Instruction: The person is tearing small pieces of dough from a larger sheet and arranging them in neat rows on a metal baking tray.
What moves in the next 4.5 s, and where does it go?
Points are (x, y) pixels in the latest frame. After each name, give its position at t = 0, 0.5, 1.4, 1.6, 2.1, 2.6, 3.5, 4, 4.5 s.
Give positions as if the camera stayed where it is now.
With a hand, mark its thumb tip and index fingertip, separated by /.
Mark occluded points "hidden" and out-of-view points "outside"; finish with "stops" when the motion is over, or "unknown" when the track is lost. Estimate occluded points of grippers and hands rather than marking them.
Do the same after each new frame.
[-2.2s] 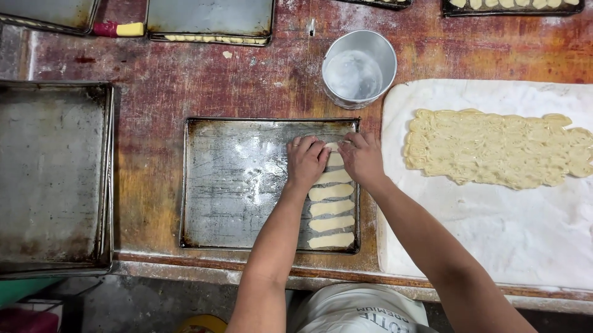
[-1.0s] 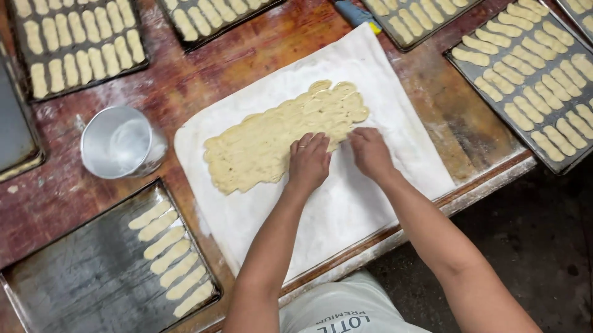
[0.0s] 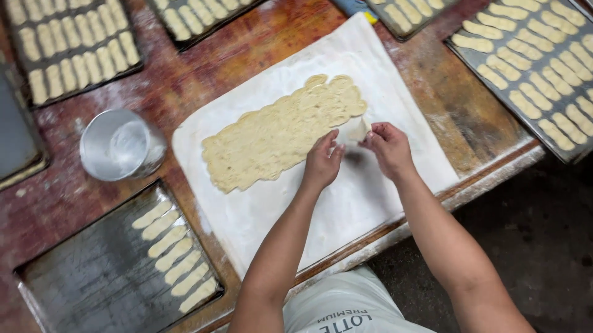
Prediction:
pale dough strip: (352, 133) (172, 201) (145, 204) stops
pale dough strip: hidden hidden hidden hidden hidden (319, 147) (321, 182) (170, 298) (164, 314)
left hand: (342, 147)/(337, 131) (174, 204)/(167, 194) (143, 210)/(138, 203) (148, 221)/(138, 203) (165, 217)/(144, 201) (311, 158)/(311, 146) (302, 186)/(301, 171) (173, 303)/(162, 294) (160, 321)/(154, 314)
right hand: (368, 136)/(367, 129) (182, 197)/(181, 187) (154, 200)/(146, 195) (156, 223)/(143, 202) (192, 225)/(183, 197) (333, 149)/(329, 144) (332, 184)/(329, 178) (183, 297)/(175, 289) (173, 307)/(171, 299)

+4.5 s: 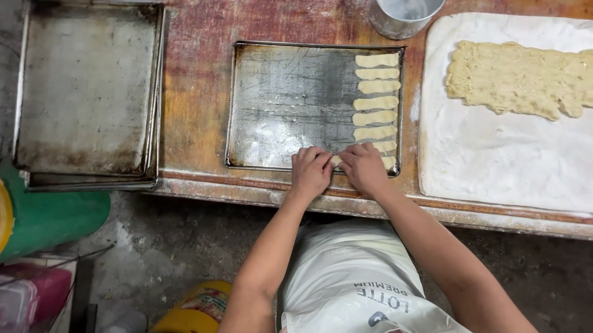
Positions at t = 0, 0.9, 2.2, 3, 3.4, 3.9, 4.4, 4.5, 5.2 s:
pale dough strip: hidden hidden (537, 145) (331, 147) stops
left hand: (331, 164)/(331, 156) (345, 176)/(330, 153) (536, 130)/(542, 123) (323, 147)/(323, 141) (328, 149)/(327, 144) (340, 162)/(326, 143) (467, 133)/(464, 115) (508, 125)/(507, 112) (535, 119)/(545, 111)
right hand: (340, 163)/(339, 155) (339, 187)/(346, 156) (541, 149)/(538, 149) (337, 144)/(337, 140) (337, 149)/(338, 145) (332, 167)/(339, 142) (488, 144)/(494, 131) (536, 132)/(536, 125) (544, 148)/(542, 147)

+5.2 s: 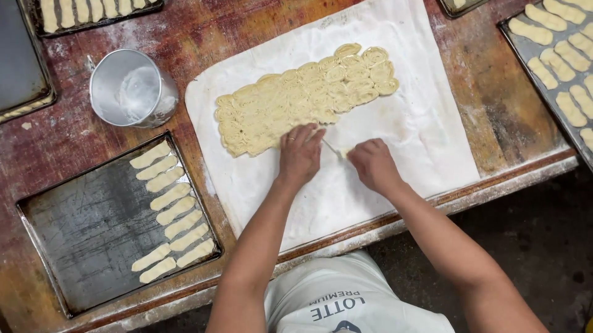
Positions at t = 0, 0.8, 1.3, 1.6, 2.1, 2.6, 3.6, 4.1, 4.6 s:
pale dough strip: (344, 154) (149, 241) stops
pale dough strip: hidden hidden hidden hidden hidden (301, 133) (170, 223) (149, 229) (146, 230)
left hand: (318, 145)/(324, 132) (145, 246)/(143, 239) (143, 250)/(141, 246) (134, 278)/(133, 251) (189, 234)/(170, 213) (292, 140)/(294, 129) (178, 226)/(164, 213) (143, 236)/(139, 229) (130, 261)/(129, 236)
right hand: (351, 159)/(350, 158) (152, 237)/(157, 233) (154, 243)/(157, 238) (151, 267)/(148, 240) (237, 206)/(227, 184) (308, 141)/(309, 138) (174, 224)/(168, 213) (154, 229)/(156, 222) (148, 256)/(142, 229)

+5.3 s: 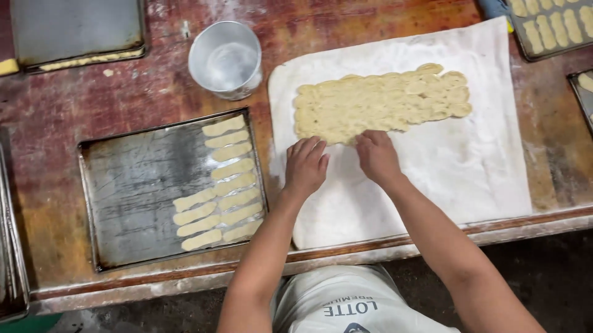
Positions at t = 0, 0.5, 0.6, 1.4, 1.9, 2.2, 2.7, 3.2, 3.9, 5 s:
pale dough strip: hidden (345, 138) (357, 147) (417, 194) (387, 191) (379, 190) (388, 193) (385, 188) (379, 190) (367, 195)
pale dough strip: hidden hidden hidden hidden hidden hidden (406, 191) (402, 185) (394, 182) (399, 190)
left hand: (328, 156)/(325, 143) (337, 143)/(338, 133) (335, 142)/(338, 135) (413, 191)/(414, 175) (387, 190)/(388, 175) (369, 177)/(365, 166) (389, 191)/(389, 175) (388, 194)/(390, 181) (378, 198)/(381, 182) (357, 214)/(364, 209)
right hand: (358, 146)/(358, 138) (350, 145)/(350, 145) (360, 164)/(360, 165) (432, 191)/(425, 179) (390, 187)/(393, 175) (404, 193)/(409, 183) (411, 193)/(413, 181) (394, 193)/(400, 177) (383, 194)/(387, 172) (401, 194)/(399, 185)

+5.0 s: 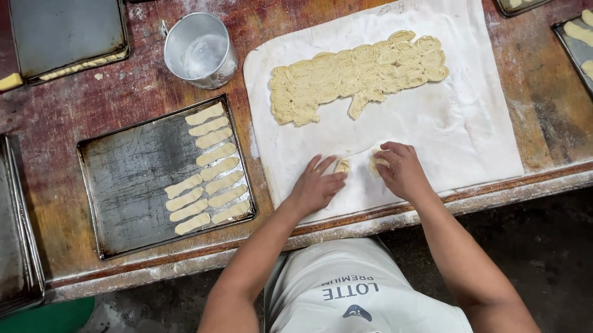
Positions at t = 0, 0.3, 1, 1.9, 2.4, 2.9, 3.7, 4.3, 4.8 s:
pale dough strip: (342, 167) (343, 171) (299, 168) (183, 175) hidden hidden (175, 176) stops
pale dough strip: (378, 162) (378, 162) (377, 163) (377, 163) (377, 163) (377, 163) (362, 155) (173, 162) (177, 163)
left hand: (338, 189)/(344, 184) (338, 188)/(338, 182) (289, 168)/(292, 163) (174, 178)/(173, 172) (176, 197)/(169, 174) (191, 185)/(171, 166) (317, 161)/(319, 156) (168, 165)/(169, 160) (175, 169)/(172, 156)
right hand: (380, 166)/(378, 158) (359, 168)/(353, 165) (308, 164)/(305, 160) (189, 175)/(190, 170) (179, 196)/(175, 172) (216, 200)/(210, 178) (363, 160)/(363, 160) (173, 161)/(175, 153) (184, 164)/(185, 156)

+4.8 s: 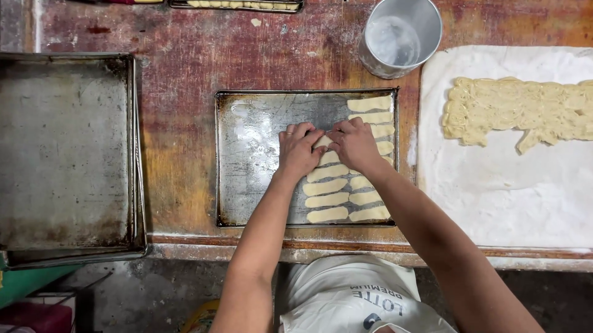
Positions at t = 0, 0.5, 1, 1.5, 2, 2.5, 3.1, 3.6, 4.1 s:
pale dough strip: hidden hidden hidden hidden hidden (463, 128) (466, 175) (429, 153) (327, 121)
left hand: (324, 149)/(323, 134) (323, 146)/(321, 142) (342, 163)/(323, 138) (339, 163)/(325, 139) (381, 158)/(371, 134) (463, 135)/(469, 129) (462, 144)/(468, 135) (406, 154)/(403, 141) (319, 123)/(319, 116)
right hand: (330, 145)/(331, 137) (330, 142)/(333, 140) (327, 164)/(331, 137) (325, 166)/(328, 137) (402, 164)/(407, 147) (463, 145)/(462, 139) (466, 181)/(465, 180) (444, 156)/(444, 149) (329, 120)/(335, 111)

